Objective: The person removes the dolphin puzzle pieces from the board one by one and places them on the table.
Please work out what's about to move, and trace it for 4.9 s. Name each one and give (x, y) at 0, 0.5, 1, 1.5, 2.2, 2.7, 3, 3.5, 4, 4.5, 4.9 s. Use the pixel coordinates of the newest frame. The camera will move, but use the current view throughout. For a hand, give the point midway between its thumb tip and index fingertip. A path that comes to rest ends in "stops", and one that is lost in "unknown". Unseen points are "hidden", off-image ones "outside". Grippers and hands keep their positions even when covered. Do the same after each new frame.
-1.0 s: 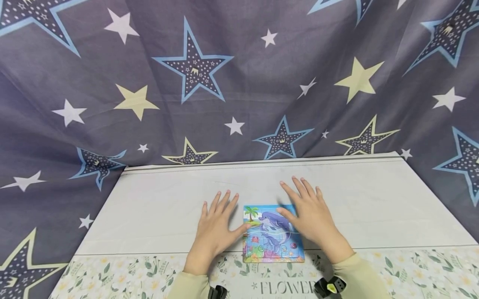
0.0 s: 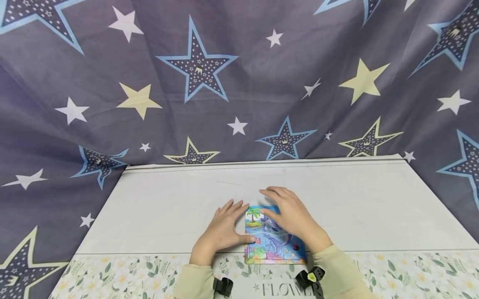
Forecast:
palm tree puzzle piece: (255, 217) (255, 217) (256, 216) (256, 216) (255, 216) (255, 215) (259, 211) (275, 200) (289, 194) (301, 193) (304, 193)
right hand: (255, 200) (250, 208) (248, 217) (250, 218) (249, 217) (250, 211) (254, 206) (269, 196) (286, 188) (298, 187) (301, 188)

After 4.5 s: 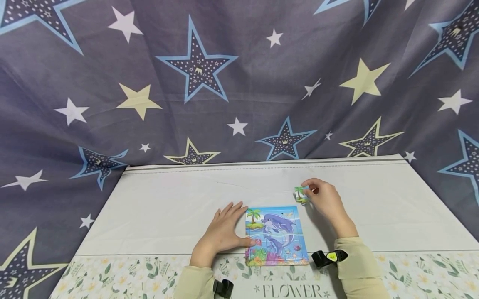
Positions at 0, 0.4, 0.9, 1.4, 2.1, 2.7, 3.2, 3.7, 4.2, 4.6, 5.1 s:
right hand: (298, 187) (301, 189) (301, 190) (301, 188) (280, 192) (266, 207) (261, 214) stops

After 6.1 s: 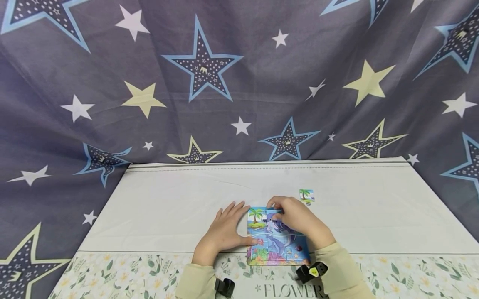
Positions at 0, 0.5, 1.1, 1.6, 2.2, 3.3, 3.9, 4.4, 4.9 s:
dolphin head puzzle piece: (274, 214) (276, 214) (280, 210) (290, 203) (302, 200) (323, 192) stops
right hand: (265, 212) (267, 213) (273, 205) (284, 198) (295, 194) (324, 187) (325, 191) stops

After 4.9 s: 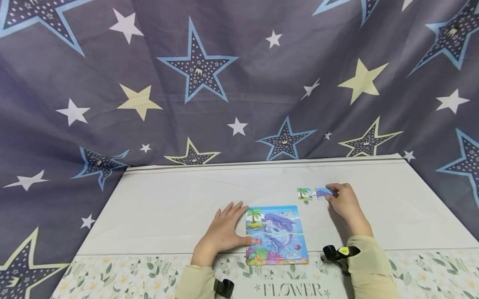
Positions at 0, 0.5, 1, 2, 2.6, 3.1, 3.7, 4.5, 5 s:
dolphin back and sky puzzle piece: (290, 216) (290, 216) (290, 216) (290, 216) (288, 215) (289, 215) (294, 213) (308, 202) (319, 198)
right hand: (322, 191) (321, 189) (317, 188) (280, 215) (279, 217) (279, 216) (284, 207) (304, 197) (317, 192)

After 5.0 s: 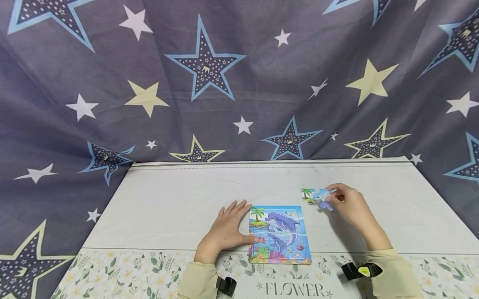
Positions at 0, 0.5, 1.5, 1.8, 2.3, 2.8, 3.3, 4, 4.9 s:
dolphin back and sky puzzle piece: (323, 199) (335, 195) (349, 195) stops
right hand: (321, 193) (334, 190) (352, 191) (349, 194) (347, 193) (343, 189) (328, 188) (301, 196) (267, 222)

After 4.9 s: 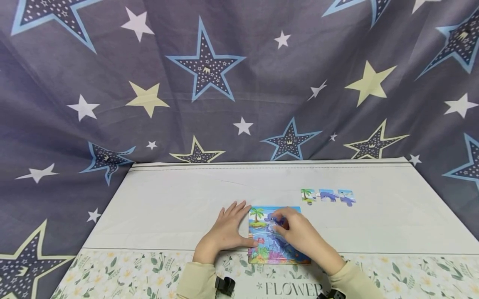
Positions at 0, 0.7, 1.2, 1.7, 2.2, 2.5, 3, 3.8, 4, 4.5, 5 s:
blue water and shore puzzle piece: (259, 233) (259, 233) (259, 233) (260, 232) (261, 232) (261, 232) (269, 228) (292, 216) (298, 213) (309, 211) (311, 212)
right hand: (267, 222) (260, 230) (260, 232) (261, 230) (263, 227) (263, 226) (268, 220) (291, 207) (298, 204) (308, 203) (311, 205)

